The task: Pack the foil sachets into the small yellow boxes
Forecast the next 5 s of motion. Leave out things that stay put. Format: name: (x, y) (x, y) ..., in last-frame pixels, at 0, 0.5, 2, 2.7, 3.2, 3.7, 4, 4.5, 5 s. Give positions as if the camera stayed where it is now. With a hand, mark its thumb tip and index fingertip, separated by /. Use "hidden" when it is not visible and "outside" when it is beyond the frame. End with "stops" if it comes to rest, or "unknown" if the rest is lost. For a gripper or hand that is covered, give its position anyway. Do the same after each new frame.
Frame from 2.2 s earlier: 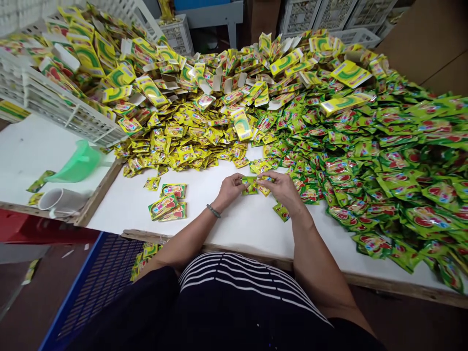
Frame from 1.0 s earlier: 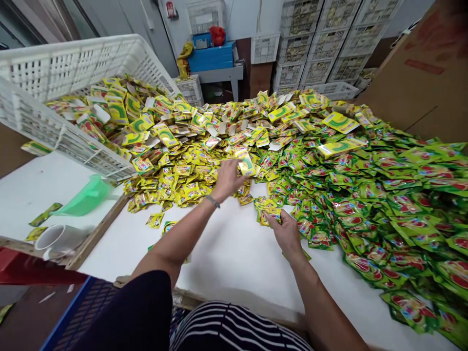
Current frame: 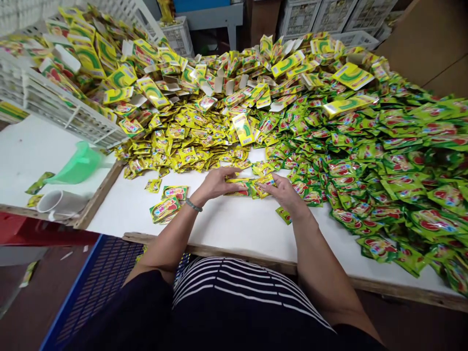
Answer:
small yellow box: (237, 185) (243, 200) (242, 199) (244, 197) (241, 190) (243, 192) (241, 196) (244, 197) (238, 196)
left hand: (242, 189)/(242, 176) (254, 196)/(251, 194) (253, 208)/(253, 196) (255, 198)/(250, 193) (247, 183)/(236, 173) (249, 190)/(241, 179) (248, 191)/(239, 180) (250, 192)/(242, 180) (241, 185)/(241, 180)
right hand: (260, 186)/(257, 176) (258, 186)/(257, 183) (255, 186)/(258, 180) (250, 185)/(250, 191) (247, 182)/(250, 174) (249, 182)/(252, 175) (248, 185)/(244, 182) (249, 185)/(247, 184) (246, 190)/(240, 182)

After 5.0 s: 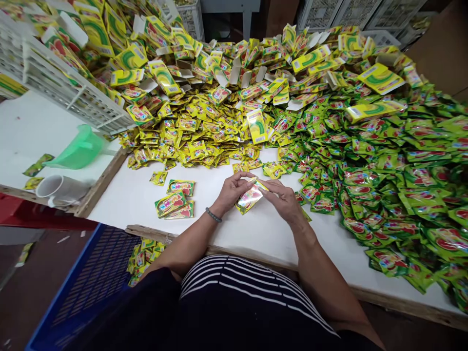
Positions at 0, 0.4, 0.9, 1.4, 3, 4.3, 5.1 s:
small yellow box: (249, 196) (202, 190) (150, 189) stops
small yellow box: hidden hidden hidden hidden (161, 75) (237, 123) (248, 194)
bunch of yellow and green foil sachets: hidden (271, 170) (271, 173) (270, 177) (266, 186) (280, 176) (284, 172)
left hand: (255, 185)/(254, 179) (211, 182)/(211, 180) (261, 182)/(256, 175) (257, 174)/(245, 173) (174, 92)/(154, 79) (227, 132)/(232, 120) (254, 198)/(245, 186)
right hand: (259, 190)/(253, 181) (266, 175)/(270, 163) unknown

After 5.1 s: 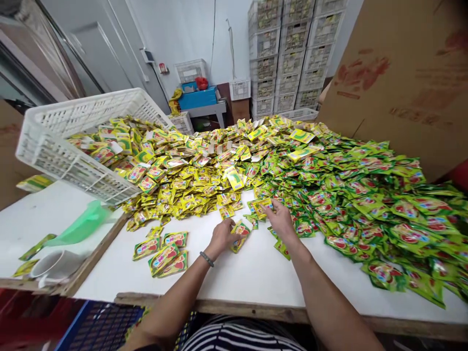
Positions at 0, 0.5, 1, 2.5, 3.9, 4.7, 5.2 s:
small yellow box: (240, 235) (237, 232) (239, 230) (237, 232) (229, 232) (236, 232) (227, 236)
bunch of yellow and green foil sachets: (260, 207) (256, 218) hidden hidden hidden hidden hidden
left hand: (245, 238)/(236, 228) (242, 229)/(239, 227) (244, 229)/(243, 227) (244, 229)/(242, 223) (237, 223)/(236, 216) (243, 227)/(239, 219) (234, 224)/(233, 217)
right hand: (259, 206)/(263, 210) (255, 215)/(257, 214) unknown

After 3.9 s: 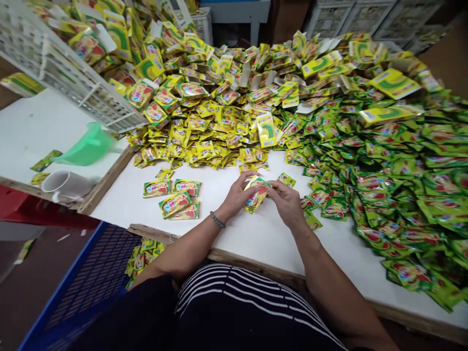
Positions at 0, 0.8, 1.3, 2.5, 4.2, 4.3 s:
small yellow box: (255, 195) (263, 197) (250, 198) (206, 189) stops
bunch of yellow and green foil sachets: hidden hidden hidden (271, 180) (297, 173) (299, 174)
left hand: (265, 186)/(261, 176) (271, 193)/(263, 180) (260, 186)/(256, 176) (265, 181)/(255, 175) (275, 155)/(268, 147) unknown
right hand: (267, 187)/(264, 185) (272, 187)/(269, 185) (258, 193)/(252, 187) (278, 181)/(279, 181) (300, 170)/(296, 168) (299, 172)/(295, 169)

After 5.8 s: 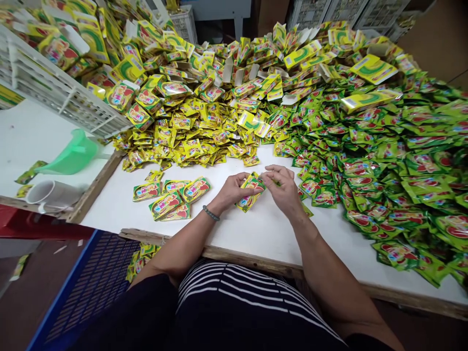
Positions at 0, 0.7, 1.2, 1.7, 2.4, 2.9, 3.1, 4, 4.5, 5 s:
small yellow box: (250, 192) (248, 189) (251, 187) (250, 190) (222, 191) (121, 213) stops
small yellow box: (254, 124) (254, 124) (254, 124) (254, 124) (254, 124) (254, 124) (254, 124) (254, 124) (258, 126) (260, 178)
bunch of yellow and green foil sachets: hidden hidden hidden hidden hidden (272, 182) (275, 175) (269, 173) (282, 164) (277, 169)
left hand: (263, 194)/(257, 184) (258, 184)/(243, 165) (256, 185)/(247, 171) (257, 183)/(250, 173) (233, 183)/(227, 177) (247, 167)/(249, 164) (248, 160)/(252, 160) (268, 172)/(266, 167) (256, 138)/(262, 117) (271, 179)/(263, 174)
right hand: (262, 177)/(257, 180) (257, 178)/(257, 176) (259, 178)/(260, 168) (258, 177)/(256, 175) (260, 178)/(255, 172) (272, 181)/(275, 176) (276, 172)/(277, 173) (268, 171)/(270, 170) (280, 164)/(289, 172) unknown

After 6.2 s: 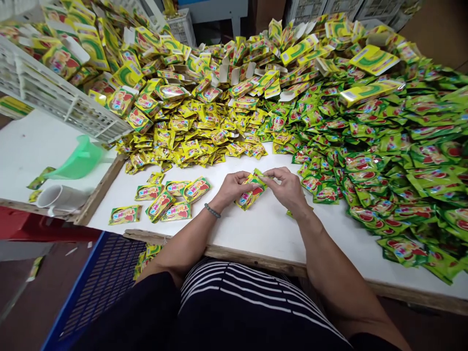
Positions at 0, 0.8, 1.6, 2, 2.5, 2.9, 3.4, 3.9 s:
small yellow box: (149, 192) (149, 192) (149, 192) (149, 192) (149, 192) (149, 192) (144, 203) (98, 231)
small yellow box: (196, 189) (196, 189) (196, 189) (196, 189) (196, 189) (196, 189) (178, 201) (137, 203)
small yellow box: (125, 214) (125, 214) (125, 214) (125, 214) (125, 214) (125, 214) (121, 228) (83, 248)
small yellow box: (250, 192) (249, 194) (249, 189) (250, 190) (246, 192) (238, 193) hidden hidden
small yellow box: (176, 187) (176, 187) (176, 187) (176, 187) (176, 187) (176, 187) (176, 187) (138, 203)
small yellow box: (159, 206) (159, 206) (159, 206) (159, 206) (159, 206) (159, 206) (159, 206) (121, 229)
small yellow box: (176, 211) (176, 211) (176, 211) (176, 211) (176, 211) (176, 211) (167, 224) (132, 224)
left hand: (263, 187)/(257, 180) (259, 185)/(257, 179) (258, 185)/(249, 171) (258, 183)/(250, 171) (252, 177)/(252, 171) (247, 173)/(241, 166) (131, 215)/(132, 192) (102, 238)/(108, 223)
right hand: (264, 176)/(263, 176) (257, 179)/(256, 188) (257, 176)/(257, 171) (257, 177)/(256, 177) (257, 184)/(252, 178) (248, 183)/(247, 172) (176, 232)/(174, 203) (143, 230)/(134, 207)

